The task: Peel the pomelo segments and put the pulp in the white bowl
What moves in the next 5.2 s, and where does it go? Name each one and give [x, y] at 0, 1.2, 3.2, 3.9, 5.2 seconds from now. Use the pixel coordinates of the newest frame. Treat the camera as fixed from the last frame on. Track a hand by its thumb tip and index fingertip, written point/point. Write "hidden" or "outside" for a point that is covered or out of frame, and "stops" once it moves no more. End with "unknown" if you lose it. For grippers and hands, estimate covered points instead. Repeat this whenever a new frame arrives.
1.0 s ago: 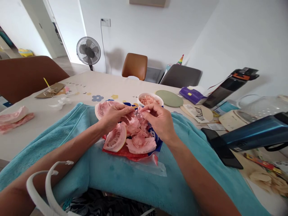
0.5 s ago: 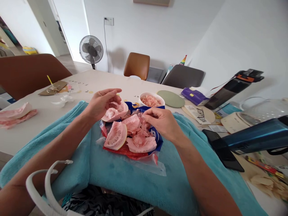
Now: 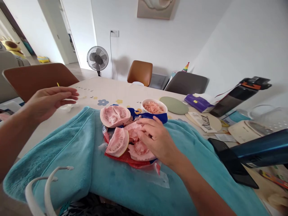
black smartphone: [232, 163] [232, 163] [224, 155] [228, 149] [245, 144]
crumpled white tissue: [67, 107] [116, 141] hidden [103, 112] [104, 113]
left hand: [73, 94]/[76, 92] [131, 128]/[136, 126] unknown
right hand: [136, 131]/[135, 137] [123, 140]/[122, 118] [215, 154]/[233, 150] [219, 155]/[254, 149] [223, 150]/outside

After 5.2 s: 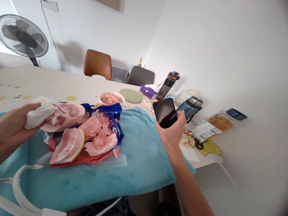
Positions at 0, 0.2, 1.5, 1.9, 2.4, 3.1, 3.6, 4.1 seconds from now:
black smartphone: [165, 113] [166, 113] [162, 114] [165, 113] [166, 125] [162, 125] [162, 129] [162, 129]
right hand: [158, 121]/[182, 109] [157, 120]/[182, 108] [153, 122]/[179, 111] [159, 120]/[179, 111] [163, 127]/[173, 120] [160, 126]/[168, 123] [165, 119]/[166, 119] [145, 103]/[143, 108]

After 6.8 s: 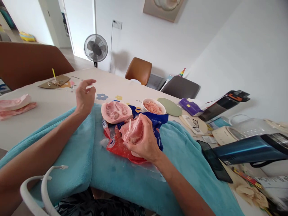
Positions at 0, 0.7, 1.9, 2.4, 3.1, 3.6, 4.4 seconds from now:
pink pomelo wedge: [134, 131] [152, 129] [171, 127] [157, 128] [153, 129] [150, 130] [150, 131]
right hand: [127, 139]/[140, 114] [145, 130]/[166, 116] [160, 130]/[192, 116] [147, 133]/[171, 116] [143, 135]/[165, 116] [140, 135]/[161, 116] [139, 136]/[159, 117]

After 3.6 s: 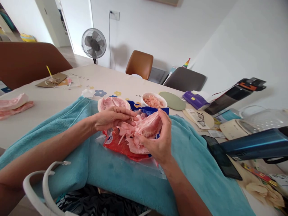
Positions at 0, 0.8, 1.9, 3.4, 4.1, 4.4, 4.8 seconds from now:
pink pomelo wedge: [149, 125] [148, 126] [143, 130] [154, 125] stops
left hand: [129, 118]/[136, 116] [133, 119]/[134, 119] [154, 99]/[155, 98] [119, 123]/[116, 124] [119, 122]/[116, 125] [131, 134]/[127, 133] [125, 135]/[130, 137]
right hand: [137, 132]/[159, 110] [136, 132]/[157, 111] [132, 138]/[152, 114] [141, 132]/[165, 110] stops

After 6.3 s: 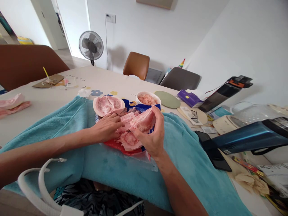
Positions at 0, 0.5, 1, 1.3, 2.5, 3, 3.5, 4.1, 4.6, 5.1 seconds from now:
pink pomelo wedge: [144, 121] [144, 121] [143, 121] [143, 121] hidden [131, 116] [129, 119] [130, 124] [129, 123] [128, 122]
left hand: [119, 130]/[121, 129] [118, 130]/[116, 134] [113, 126]/[114, 128] [114, 127]/[116, 127] unknown
right hand: [132, 127]/[152, 106] [134, 127]/[152, 107] [132, 127]/[151, 107] [132, 127]/[151, 107] [143, 119]/[154, 104] [137, 119]/[141, 109] [134, 126]/[135, 118] [140, 126]/[140, 128] [136, 124]/[134, 117] [134, 119]/[132, 115]

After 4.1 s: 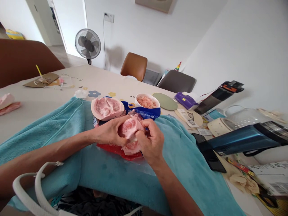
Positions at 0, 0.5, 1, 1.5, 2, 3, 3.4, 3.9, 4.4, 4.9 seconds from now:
pink pomelo wedge: [130, 128] [129, 128] [129, 126] [126, 123] [123, 115] [116, 111] [125, 114] [119, 120] [111, 110] [119, 116]
strip of pomelo rind: hidden hidden hidden [141, 126] [141, 127] [154, 123] [156, 114] [155, 120] [132, 130] [131, 130]
left hand: [127, 140]/[131, 130] [126, 134]/[136, 120] [125, 133]/[135, 119] [126, 131]/[133, 116] [128, 127]/[126, 115] [115, 104]/[123, 102] [126, 103]/[133, 109] [122, 112]/[123, 116] [112, 101]/[119, 104] [119, 111]/[126, 108]
right hand: [141, 130]/[142, 133] [137, 128]/[134, 121] [135, 124]/[133, 119] [131, 125]/[131, 125] [131, 124]/[134, 120] [153, 117]/[152, 116] [158, 109]/[157, 107] [157, 115]/[158, 112] [139, 126]/[137, 123] [127, 130]/[129, 120]

